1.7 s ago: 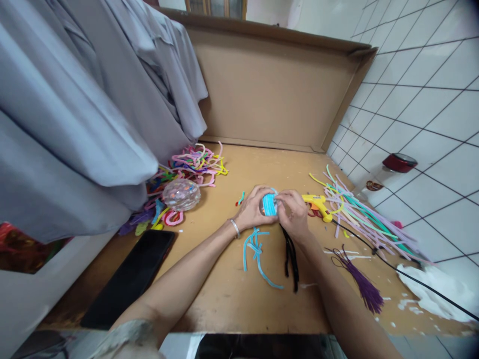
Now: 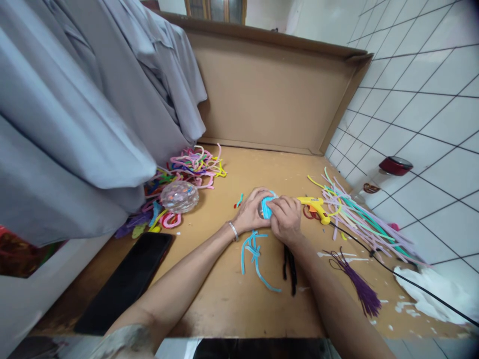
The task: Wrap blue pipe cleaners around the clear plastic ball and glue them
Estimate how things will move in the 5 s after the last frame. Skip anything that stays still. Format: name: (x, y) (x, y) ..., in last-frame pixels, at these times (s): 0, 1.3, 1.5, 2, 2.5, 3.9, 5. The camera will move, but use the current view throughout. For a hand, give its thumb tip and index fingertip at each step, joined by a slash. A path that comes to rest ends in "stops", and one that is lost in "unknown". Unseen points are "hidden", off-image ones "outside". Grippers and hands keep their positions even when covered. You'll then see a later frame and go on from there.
left hand: (273, 220)/(274, 197) (274, 219)/(270, 196) (275, 220)/(272, 199) (269, 224)/(268, 188) (269, 220)/(272, 196) stops

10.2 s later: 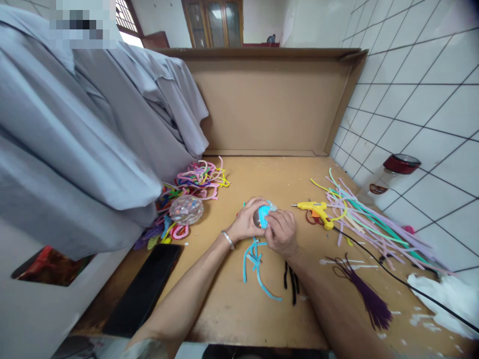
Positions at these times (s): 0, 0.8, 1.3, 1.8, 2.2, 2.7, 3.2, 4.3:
right hand: (270, 225)/(263, 219) (272, 226)/(264, 220) (272, 222)/(265, 210) (274, 219)/(269, 208) (272, 221)/(264, 212) (271, 223)/(264, 215) stops

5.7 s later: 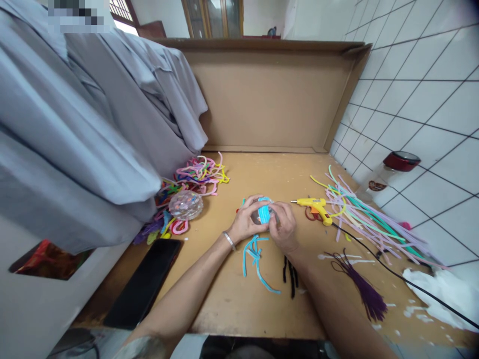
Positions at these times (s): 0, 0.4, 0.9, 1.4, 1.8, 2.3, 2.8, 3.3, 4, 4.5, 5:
clear plastic ball wrapped with blue pipe cleaners: (263, 212) (263, 215) (263, 217) (265, 213) (266, 219) (269, 219) (268, 219) (265, 215) stops
left hand: (270, 225)/(270, 204) (271, 231)/(270, 203) (269, 232)/(269, 204) (269, 231)/(266, 205) (270, 236)/(270, 210) (267, 237)/(276, 221) (268, 237)/(275, 217) (268, 233)/(268, 208) (266, 228)/(261, 201) stops
right hand: (273, 215)/(265, 208) (274, 215)/(264, 209) (272, 216)/(263, 210) (283, 201)/(271, 198) (280, 202)/(263, 204) (286, 198)/(267, 198) (283, 199)/(264, 202) (284, 200)/(265, 195) (276, 206)/(260, 206) (271, 209)/(258, 207) (279, 205)/(265, 201)

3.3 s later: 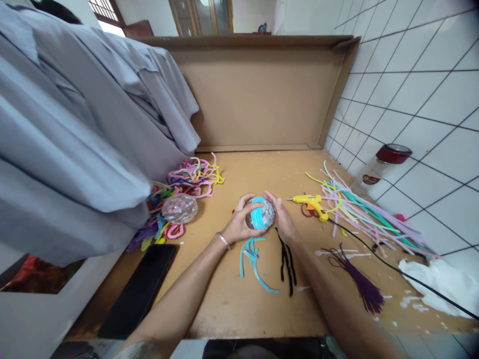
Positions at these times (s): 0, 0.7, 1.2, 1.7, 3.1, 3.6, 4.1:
clear plastic ball wrapped with blue pipe cleaners: (260, 214) (257, 213) (256, 212) (257, 213) (250, 201) (262, 214) (265, 217)
left hand: (265, 232)/(264, 207) (263, 227)/(256, 200) (262, 226)/(257, 201) (264, 226)/(256, 201) (246, 203)/(241, 191) (267, 234)/(264, 208) (269, 237)/(269, 213)
right hand: (279, 198)/(260, 194) (270, 205)/(256, 206) (266, 208)/(253, 206) (273, 204)/(260, 200) (264, 208)/(264, 192) unknown

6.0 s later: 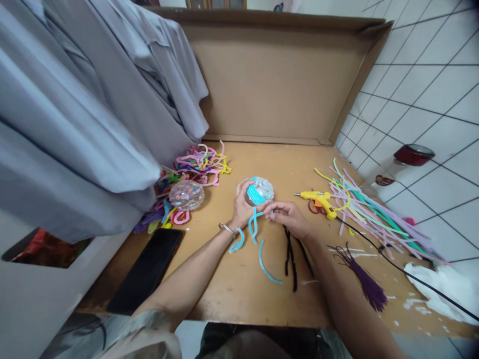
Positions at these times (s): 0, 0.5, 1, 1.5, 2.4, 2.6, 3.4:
clear plastic ball wrapped with blue pipe cleaners: (260, 192) (267, 202) (270, 206) stops
blue pipe cleaner: (254, 221) (285, 218) (290, 226) (292, 227) (291, 229) (289, 227) hidden
left hand: (269, 203)/(255, 183) (274, 215)/(267, 193) (272, 222)/(275, 210) (274, 227)/(277, 207) (273, 227)/(278, 210) (274, 226)/(278, 208) (273, 221)/(276, 200)
right hand: (267, 217)/(264, 215) (285, 198)/(282, 195) (284, 195)/(282, 203) (273, 206)/(269, 193) (268, 219)/(270, 193) (268, 216)/(269, 193) (262, 217)/(265, 194)

